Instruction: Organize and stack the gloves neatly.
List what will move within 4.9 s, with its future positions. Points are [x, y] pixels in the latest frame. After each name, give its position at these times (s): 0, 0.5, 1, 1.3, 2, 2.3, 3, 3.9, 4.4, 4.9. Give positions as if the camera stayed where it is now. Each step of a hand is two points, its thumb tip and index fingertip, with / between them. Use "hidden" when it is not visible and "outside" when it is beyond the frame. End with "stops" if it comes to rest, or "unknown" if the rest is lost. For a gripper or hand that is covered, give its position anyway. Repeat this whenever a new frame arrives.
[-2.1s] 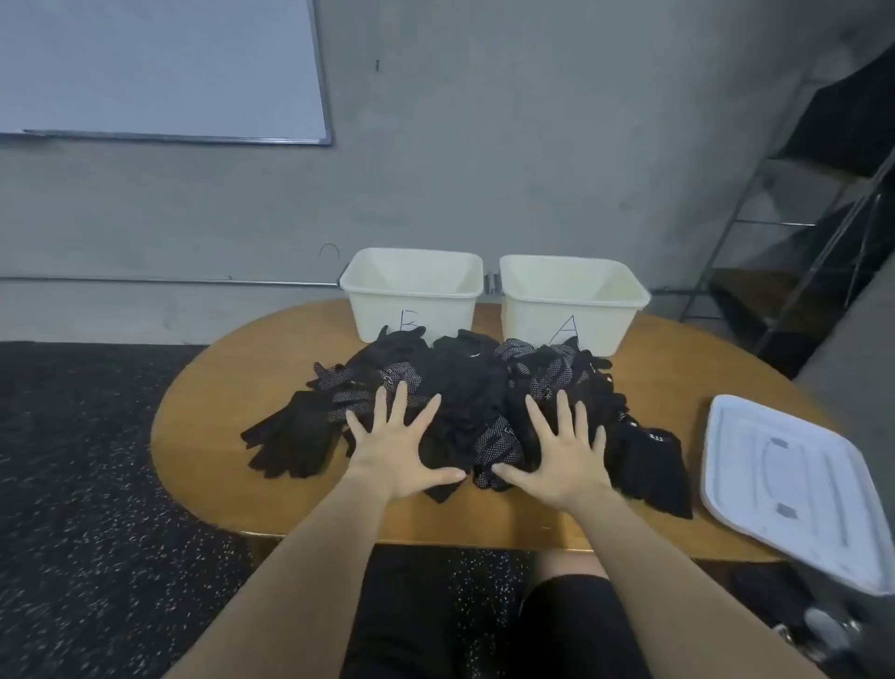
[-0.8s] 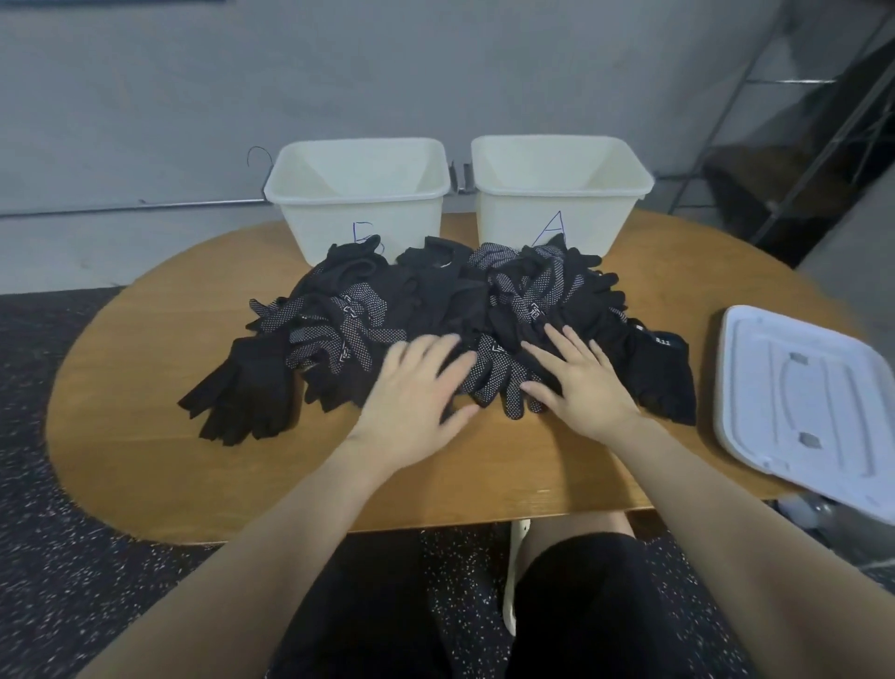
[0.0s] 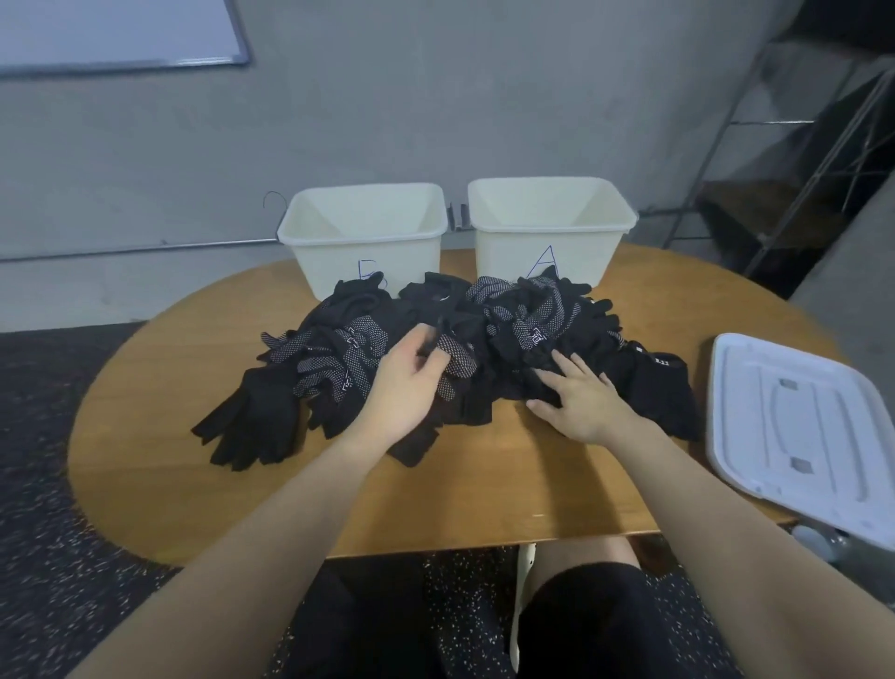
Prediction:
black glove with white grip dots: [447, 358] [409, 345] [330, 358] [346, 393] [450, 455] [455, 493] [464, 489] [504, 519] [488, 536] [488, 536]
black fingerless glove: [417, 434] [417, 434] [417, 434] [417, 434] [417, 434] [417, 434] [417, 434] [417, 434] [417, 434] [399, 471]
left hand: [445, 348]/[453, 347] [393, 333]/[406, 335] [306, 356]/[319, 344] [329, 389]/[340, 364] [372, 425]/[395, 399] [435, 461]/[453, 447] [437, 483]/[441, 497] [489, 514]/[493, 464] [462, 481]/[462, 448] [419, 466]/[389, 440]
right hand: [529, 399]/[535, 367] [429, 380]/[435, 351] [394, 383]/[411, 395] [367, 381]/[376, 415] [446, 445]/[435, 438] [472, 464]/[462, 451] [495, 438]/[489, 448] [501, 451]/[506, 420] [503, 499]/[498, 445] [453, 453]/[447, 450]

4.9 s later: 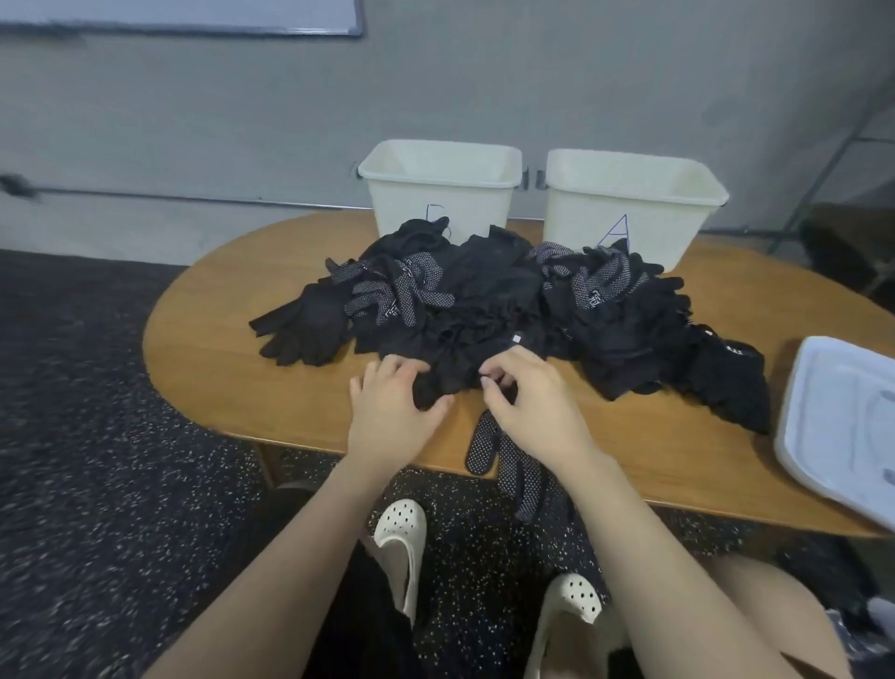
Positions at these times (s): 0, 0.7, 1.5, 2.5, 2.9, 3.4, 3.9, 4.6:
black glove with white grip dots: [375, 329] [375, 329] [375, 329] [374, 322] [446, 373] [475, 379] [435, 374] [468, 385]
black fingerless glove: [431, 375] [413, 394] [411, 407] [383, 424] stops
left hand: [450, 394]/[426, 366] [421, 420]/[412, 415] [395, 368]/[388, 364] [369, 323]/[360, 313] [427, 375]/[433, 351] [433, 407]/[431, 398] [412, 326]/[416, 315] [444, 351]/[449, 362]
right hand: [488, 380]/[482, 377] [422, 394]/[445, 387] [470, 421]/[487, 420] [398, 406]/[396, 366] [529, 334]/[508, 332] [493, 377]/[488, 369] [486, 382]/[495, 361] [490, 366]/[494, 371]

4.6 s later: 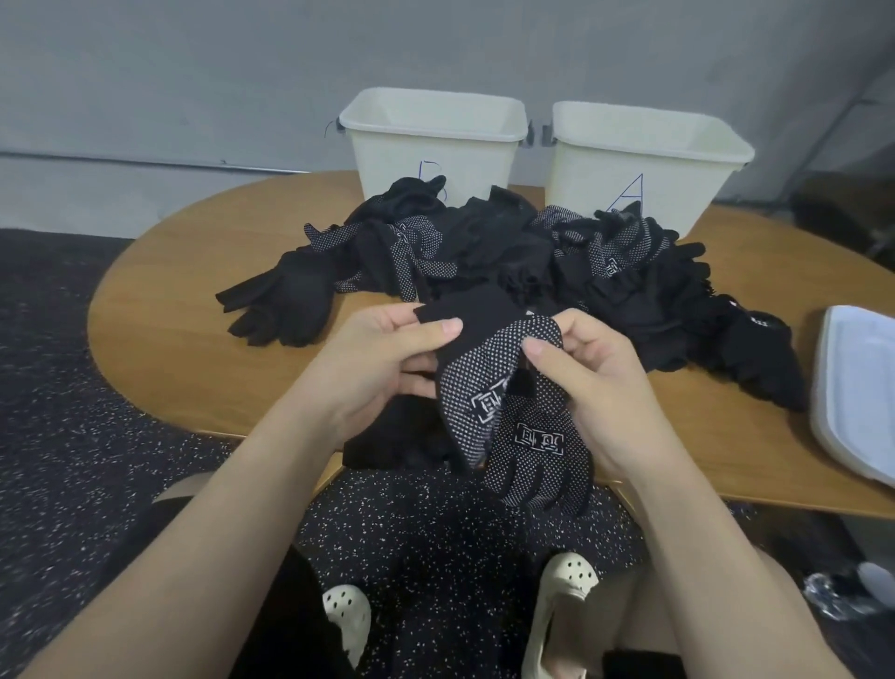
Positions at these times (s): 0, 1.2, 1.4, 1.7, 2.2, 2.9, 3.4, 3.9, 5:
black glove with white grip dots: [485, 367] [573, 374] [567, 387] [555, 416] [538, 441] stops
left hand: [459, 328]/[462, 340] [523, 328]/[538, 317] [526, 344]/[535, 339] [514, 367]/[509, 372] [491, 393]/[492, 384] [512, 383]/[490, 374] [509, 373]/[486, 358] [509, 389]/[496, 367] [517, 370]/[498, 375]
right hand: [517, 344]/[523, 350] [609, 326]/[608, 320] [603, 344]/[604, 369] [584, 366]/[566, 365] [564, 387]/[577, 401] [539, 385]/[555, 373] [536, 389]/[555, 362] [547, 395]/[560, 387] [549, 388]/[557, 383]

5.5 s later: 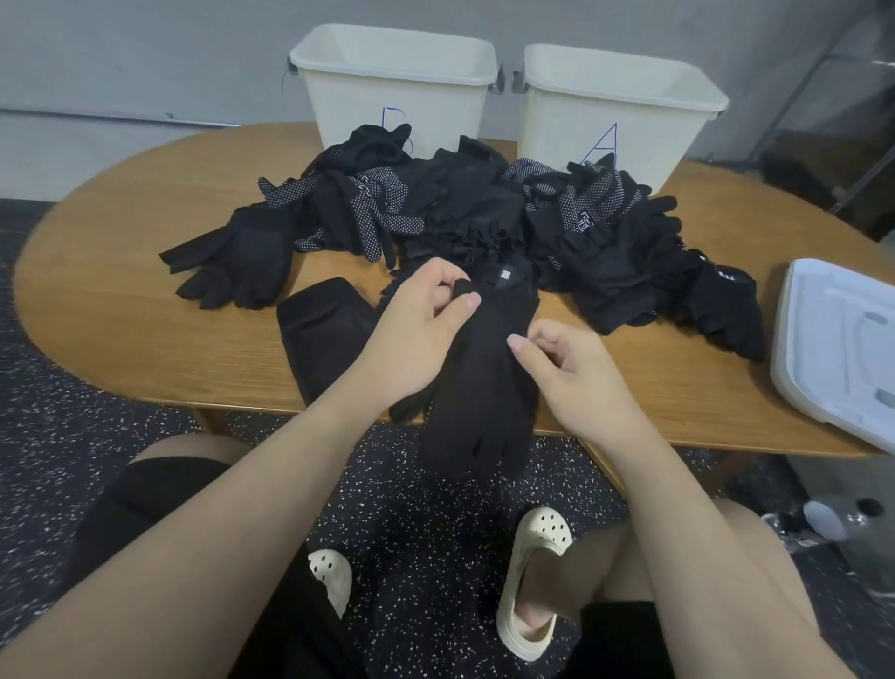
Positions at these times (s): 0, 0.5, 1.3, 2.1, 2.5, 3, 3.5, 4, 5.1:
black glove with white grip dots: [482, 381] [491, 367] [473, 357] [475, 354] [476, 352] [487, 394] [498, 391] hidden [485, 396]
black glove with white grip dots: [482, 371] [491, 350] [466, 336] [467, 335] [478, 330] [489, 372] [498, 377] [482, 387] [487, 391]
left hand: [476, 293]/[469, 297] [485, 288]/[488, 276] [465, 269]/[459, 291] [473, 269]/[461, 290] [464, 270]/[469, 261] [465, 366]/[479, 336] [488, 405]/[486, 372] [476, 383]/[476, 332] [466, 366]/[466, 356]
right hand: [507, 338]/[529, 369] [502, 348]/[545, 282] [471, 347]/[466, 301] [448, 441]/[427, 379] [491, 407]/[481, 358] [558, 382]/[521, 357] [543, 354]/[522, 362] [508, 376]/[489, 333] [506, 375]/[507, 349]

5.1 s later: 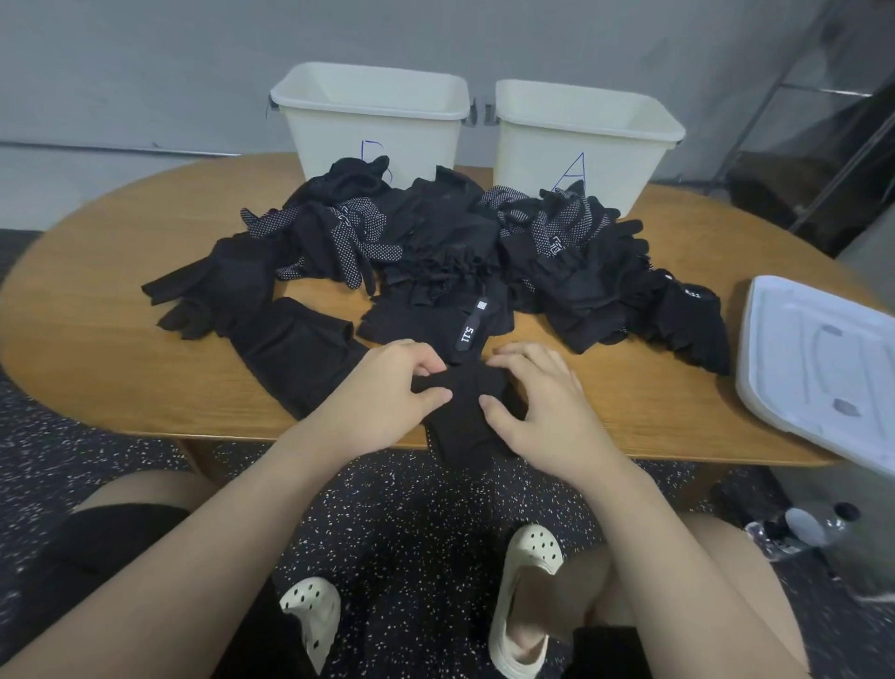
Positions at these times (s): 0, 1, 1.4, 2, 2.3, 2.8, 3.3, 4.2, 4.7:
black glove with white grip dots: [464, 417] [437, 439] [401, 445] [241, 407] [202, 387] hidden hidden hidden hidden
black glove with white grip dots: [464, 413] [410, 433] [352, 445] outside [20, 365] [99, 372] [82, 367] stops
black glove with small white tag: [218, 287] [218, 287] [218, 287] [218, 287] [218, 287] [218, 287] [235, 282] [228, 267] [216, 250]
black glove with 5.11 strap: [436, 319] [425, 338] [427, 339] [453, 318] stops
left hand: [445, 388]/[445, 378] [421, 401]/[434, 387] [381, 408]/[395, 403] [226, 371]/[226, 364] [186, 342]/[164, 323] [221, 368]/[202, 325] [188, 277]/[156, 261] [216, 218]/[190, 219] [194, 166]/[150, 166]
right hand: [483, 397]/[485, 370] [457, 374]/[450, 366] [460, 350]/[461, 350] [257, 374]/[264, 357] [269, 371]/[265, 334] [298, 395]/[303, 339] [305, 412]/[316, 350] [364, 343]/[371, 325] [350, 327]/[355, 292]

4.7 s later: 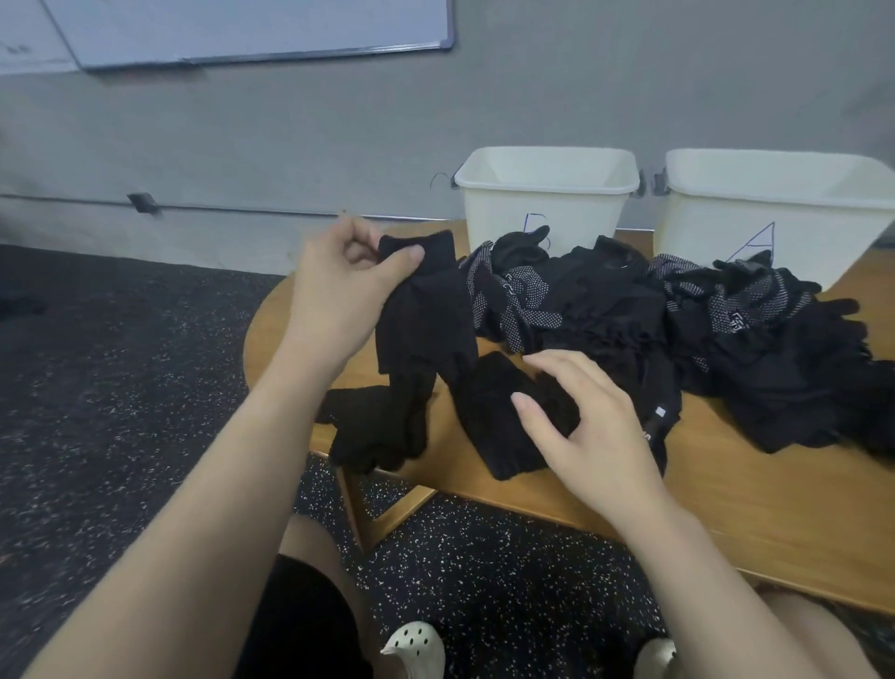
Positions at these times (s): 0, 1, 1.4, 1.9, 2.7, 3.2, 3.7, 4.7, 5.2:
black glove with small white tag: [424, 319] [500, 411] [500, 411] [506, 435] [486, 456] [482, 444] [492, 445] [502, 445] [500, 442]
black glove with 5.11 strap: [640, 399] [640, 399] [640, 399] [640, 399] [597, 411] [593, 429] stops
left hand: [416, 252]/[389, 254] [463, 391]/[451, 386] [480, 366]/[474, 370] [475, 400]/[460, 399] [449, 415]/[437, 413] [452, 389]/[437, 399] [464, 387]/[449, 391] [476, 394]/[450, 403] [470, 385]/[449, 396]
right hand: [519, 394]/[524, 360] [504, 423]/[499, 419] [544, 395]/[574, 441] [544, 427]/[549, 441] [572, 419]/[566, 431] [510, 436]/[538, 447] [552, 405]/[554, 441] [541, 398]/[553, 414] [536, 395]/[548, 384]

